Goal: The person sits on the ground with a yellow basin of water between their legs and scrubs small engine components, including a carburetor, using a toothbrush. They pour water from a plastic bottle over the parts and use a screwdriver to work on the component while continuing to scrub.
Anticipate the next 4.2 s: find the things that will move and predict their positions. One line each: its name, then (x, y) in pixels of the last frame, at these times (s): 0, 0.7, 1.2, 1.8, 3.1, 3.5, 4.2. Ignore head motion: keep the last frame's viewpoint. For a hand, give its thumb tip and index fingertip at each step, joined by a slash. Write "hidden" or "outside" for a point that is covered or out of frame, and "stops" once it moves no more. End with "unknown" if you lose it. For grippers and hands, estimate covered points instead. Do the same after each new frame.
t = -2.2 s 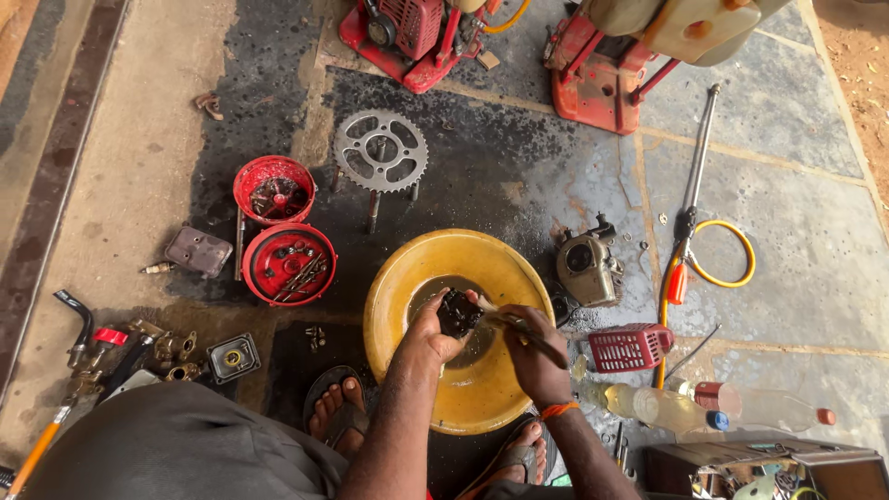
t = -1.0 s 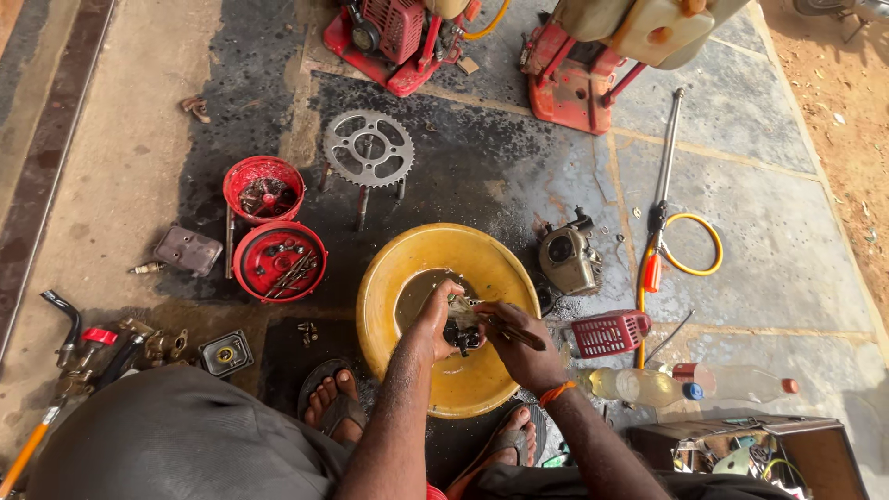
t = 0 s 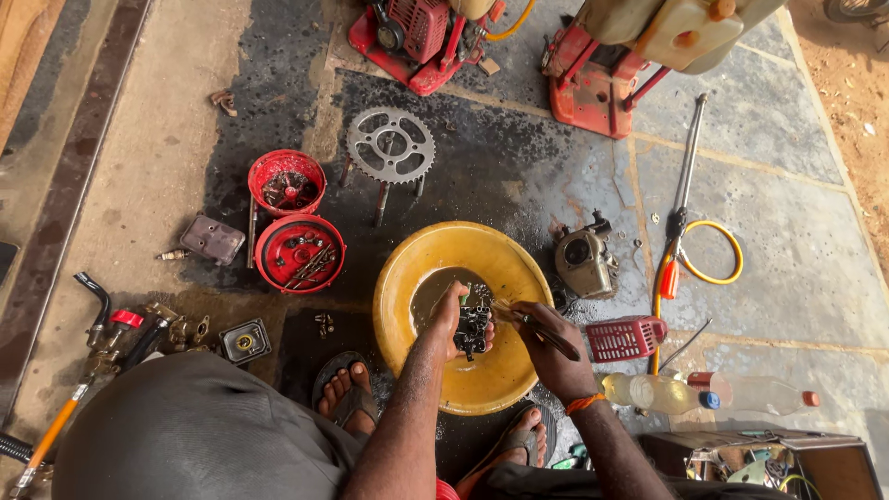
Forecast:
small black carburetor: (474, 321) (465, 333) (461, 322) (473, 312) (485, 309) (476, 300) (478, 299)
dark-handled paintbrush: (536, 329) (496, 336) (524, 315) (468, 360) (547, 330) (519, 329) (536, 321)
left hand: (479, 271)/(490, 295) (479, 286)/(485, 299) (470, 276)/(477, 289) (473, 275)/(492, 285) (503, 281)/(491, 291) (494, 285)/(483, 294) (486, 281)/(477, 292)
right hand: (511, 329)/(507, 312) (497, 329)/(492, 314) (507, 312)/(509, 299) (464, 349)/(463, 339) (520, 321)/(515, 307) (511, 322)/(506, 309) (510, 316)/(509, 302)

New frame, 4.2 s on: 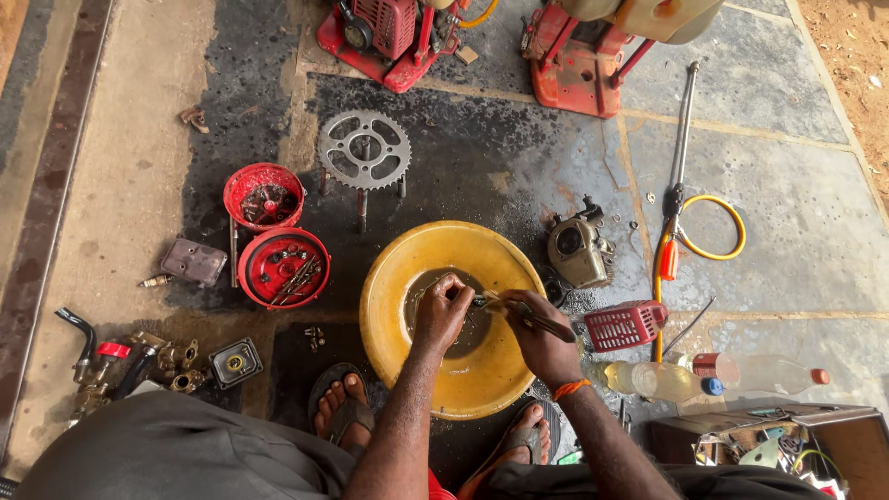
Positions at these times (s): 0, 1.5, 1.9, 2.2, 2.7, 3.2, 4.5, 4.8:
small black carburetor: (468, 300) (453, 334) (454, 337) (459, 336) (473, 315) (474, 300) (445, 309) (444, 303)
dark-handled paintbrush: (529, 318) (527, 316) (521, 326) (501, 337) (522, 318) (513, 314) (487, 319) (487, 319)
left hand: (475, 281)/(467, 292) (467, 297)/(466, 318) (470, 300)/(471, 318) (467, 295)/(465, 309) (482, 283)/(474, 290) (482, 278)/(476, 286) (457, 276)/(457, 289) (457, 271)/(462, 285)
right hand: (501, 315)/(500, 300) (499, 319)/(493, 304) (497, 325)/(491, 312) (498, 327)/(490, 319) (503, 318)/(501, 303) (507, 319)/(504, 304) (477, 322)/(478, 309) (480, 321)/(481, 309)

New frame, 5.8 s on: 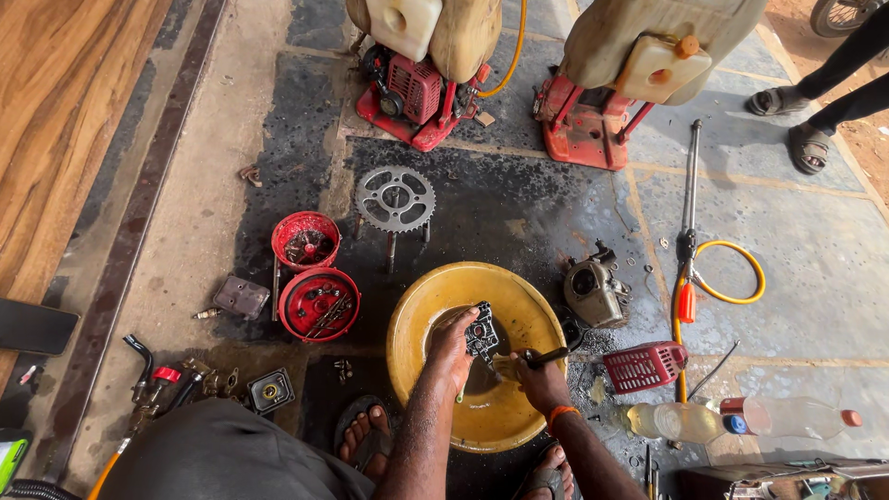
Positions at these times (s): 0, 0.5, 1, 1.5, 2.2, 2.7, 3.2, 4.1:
small black carburetor: (479, 331) (474, 326) (490, 334) (487, 329) (499, 333) (489, 328) (497, 336) (490, 332)
dark-handled paintbrush: (532, 361) (539, 348) (535, 363) (529, 357) (549, 363) (528, 372) (554, 362) (532, 366)
left hand: (481, 298)/(482, 293) (473, 296)/(479, 292) (484, 304)/(488, 302) (480, 308)/(490, 308) (476, 307)/(501, 307) (466, 296)/(479, 307) (471, 299)/(490, 307) (463, 306)/(473, 322)
right hand: (504, 345)/(505, 348) (514, 336)/(509, 329) (514, 364)/(512, 345) (515, 357)/(514, 338) (525, 357)/(524, 340) (512, 368)/(507, 348) (521, 356)/(522, 340) (509, 356)/(507, 338)

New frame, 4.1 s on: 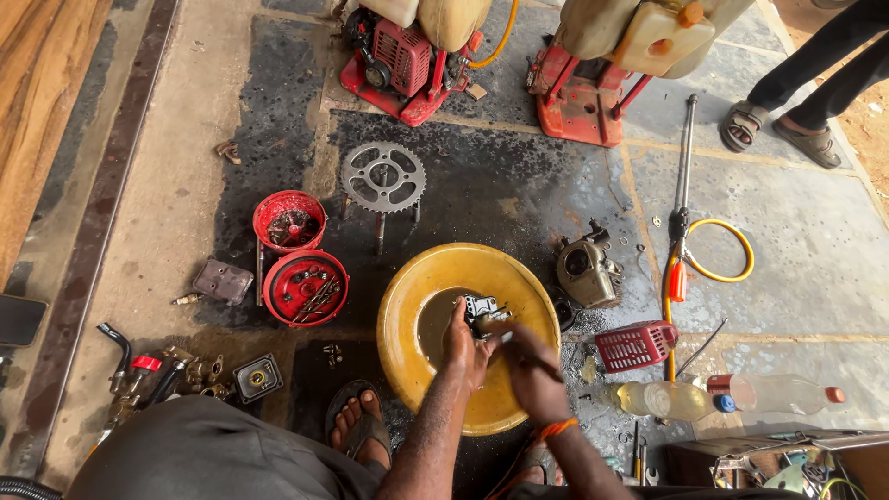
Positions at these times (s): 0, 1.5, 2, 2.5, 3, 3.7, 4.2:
small black carburetor: (482, 314) (458, 321) (417, 326) (418, 331) (480, 320) (509, 306) (509, 298)
blue-capped plastic bottle of yellowish liquid: (670, 401) (670, 401) (670, 401) (650, 393) (827, 324) (732, 273) (743, 277)
left hand: (455, 288)/(465, 304) (458, 294)/(453, 291) (420, 300)/(423, 304) (424, 302)/(427, 309) (480, 291)/(486, 294) (518, 308)/(516, 289) (515, 290)/(515, 278)
right hand: (502, 339)/(500, 321) (835, 367)/(782, 346) (679, 417)/(616, 416) (672, 378)/(610, 370) (854, 323)/(804, 310) (628, 299)/(638, 281) (626, 301)/(651, 265)

